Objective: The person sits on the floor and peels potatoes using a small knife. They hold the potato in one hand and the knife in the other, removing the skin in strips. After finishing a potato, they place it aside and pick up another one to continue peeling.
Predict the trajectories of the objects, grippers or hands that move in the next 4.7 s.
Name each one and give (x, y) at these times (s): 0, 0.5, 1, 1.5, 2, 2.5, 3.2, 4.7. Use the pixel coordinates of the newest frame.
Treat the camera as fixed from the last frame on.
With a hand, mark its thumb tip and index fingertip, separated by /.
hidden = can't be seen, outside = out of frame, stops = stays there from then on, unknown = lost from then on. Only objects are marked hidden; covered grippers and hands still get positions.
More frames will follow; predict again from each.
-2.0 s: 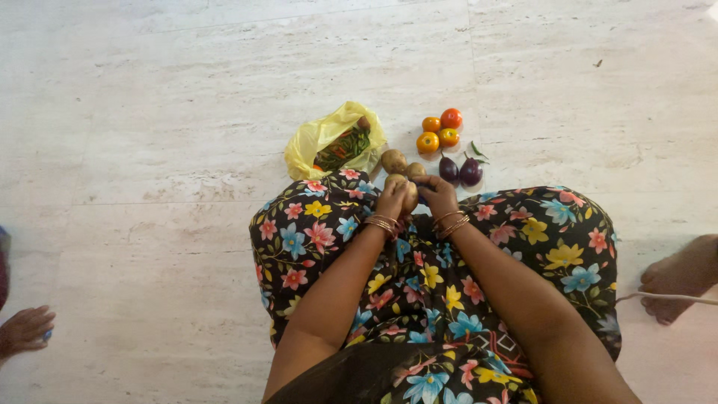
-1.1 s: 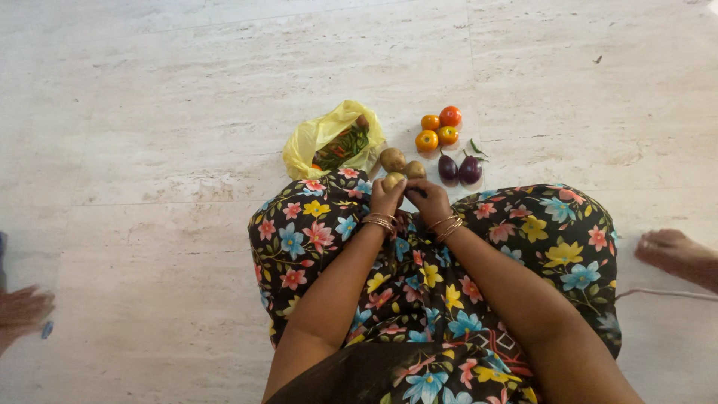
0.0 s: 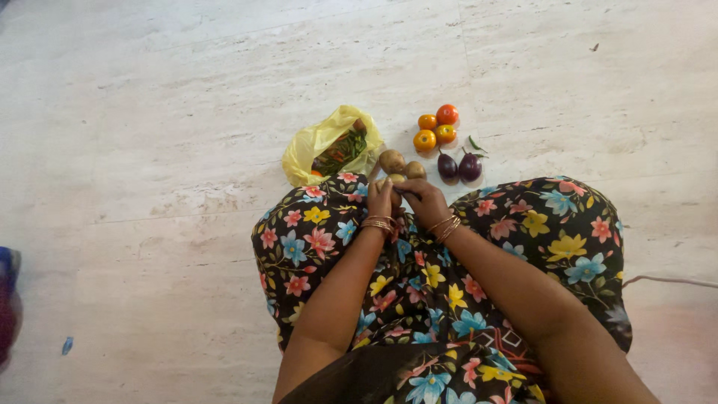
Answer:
large light-brown potato: (388, 194) (393, 197) (398, 199) (399, 197) (410, 197) (407, 196) (400, 191) (399, 191)
small blue cloth: (408, 195) (413, 194) (416, 193) (418, 192) (427, 191) (426, 191) (419, 193) (419, 192)
left hand: (390, 176)/(389, 178) (393, 182)/(392, 183) (401, 186)/(397, 186) (406, 184)/(398, 184) (416, 184)/(405, 183) (414, 184)/(402, 181) (410, 179)/(399, 183) (409, 181)/(396, 182)
right hand: (406, 194)/(401, 185) (409, 193)/(405, 184) (412, 194)/(407, 184) (412, 192)/(408, 182) (422, 190)/(417, 181) (422, 192)/(418, 183) (417, 194)/(412, 184) (416, 197)/(413, 185)

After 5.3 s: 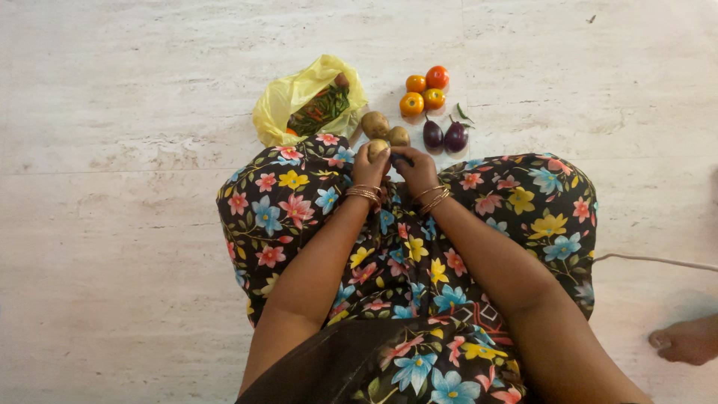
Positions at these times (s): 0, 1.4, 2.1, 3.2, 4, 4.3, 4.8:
left hand: (388, 149)/(377, 144) (374, 143)/(369, 145) (382, 151)/(373, 153) (385, 154)/(376, 151) (377, 149)/(372, 146) stops

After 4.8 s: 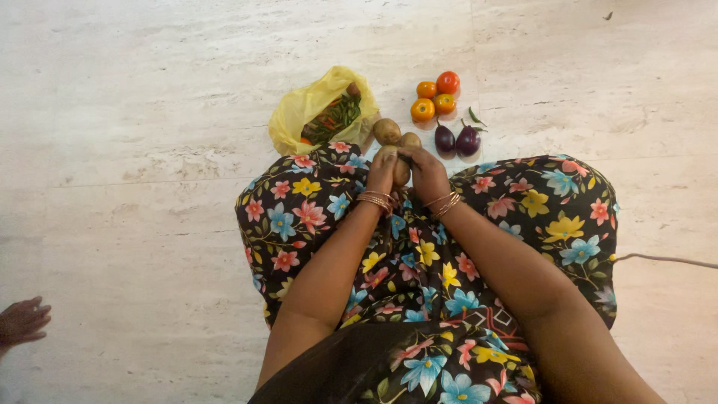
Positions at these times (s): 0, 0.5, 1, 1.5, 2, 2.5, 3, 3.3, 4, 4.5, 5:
left hand: (393, 151)/(394, 151) (387, 153)/(390, 153) (384, 151)/(386, 151) (383, 151)/(381, 150) (382, 151)/(379, 150) (384, 148)/(377, 149) (395, 153)/(382, 153) (403, 157)/(395, 154) stops
right hand: (414, 161)/(402, 149) (411, 161)/(401, 151) (407, 163)/(397, 155) (403, 165)/(397, 156) (402, 167)/(395, 154) (402, 170)/(397, 154) (403, 171)/(399, 155) (410, 166)/(402, 153) (405, 166)/(400, 151) (410, 165)/(403, 150) (413, 165)/(405, 152)

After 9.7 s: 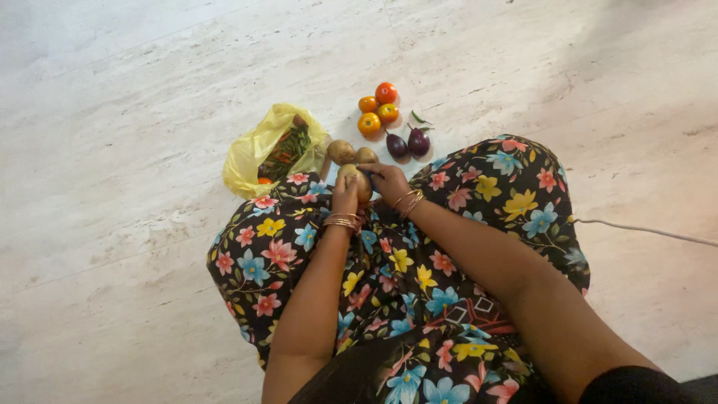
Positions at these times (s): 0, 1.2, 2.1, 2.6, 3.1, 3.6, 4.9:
large light-brown potato: (357, 184) (357, 187) (377, 185) (324, 159) (326, 163) (334, 166) (342, 165)
small blue cloth: (372, 177) (372, 185) (387, 180) (394, 148) (388, 164) (382, 165) (367, 177)
left hand: (353, 174)/(351, 169) (360, 174)/(356, 175) (378, 171)/(371, 169) (330, 153)/(319, 151) (340, 167)/(328, 152) (363, 172)/(338, 151) (281, 166)/(264, 159)
right hand: (371, 175)/(360, 165) (370, 184)/(360, 170) (384, 178)/(375, 165) (398, 150)/(391, 131) (392, 165)/(387, 147) (387, 167)/(381, 150) (371, 177)/(364, 163)

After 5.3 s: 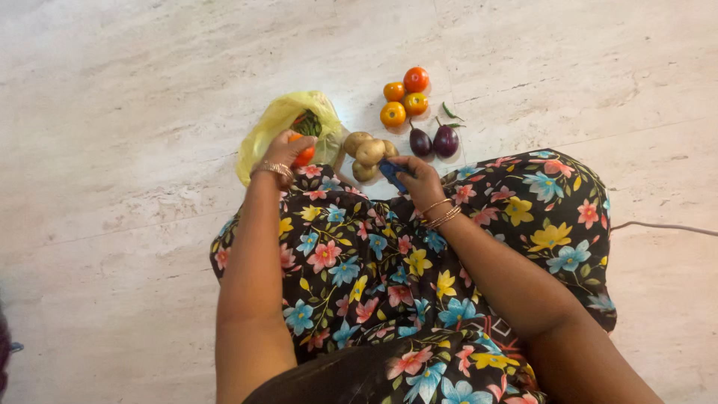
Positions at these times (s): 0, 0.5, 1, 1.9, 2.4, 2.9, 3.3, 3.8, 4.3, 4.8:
small blue cloth: (394, 175) (383, 184) (377, 197) (372, 194) (370, 199) (374, 196) (373, 196) (379, 194) (381, 190) (386, 185)
red-orange tomato: (301, 150) (352, 208) (369, 213) (360, 203) (357, 203) (359, 204) (358, 203) (360, 203) (363, 207) (367, 211)
left hand: (314, 139)/(305, 142) (349, 169)/(353, 172) (366, 169)/(371, 169) (354, 162)/(360, 163) (353, 160)/(356, 154) (356, 164)/(359, 167) (357, 159)/(360, 163) (362, 165)/(361, 168) (368, 167)/(365, 170) (372, 170)/(370, 173)
right hand: (397, 176)/(391, 163) (396, 186)/(388, 182) (390, 200)/(377, 197) (384, 202)/(373, 198) (374, 206)/(374, 200) (378, 203)/(376, 194) (378, 202)/(376, 195) (381, 199)/(378, 190) (383, 194)/(379, 184) (385, 189)/(381, 180)

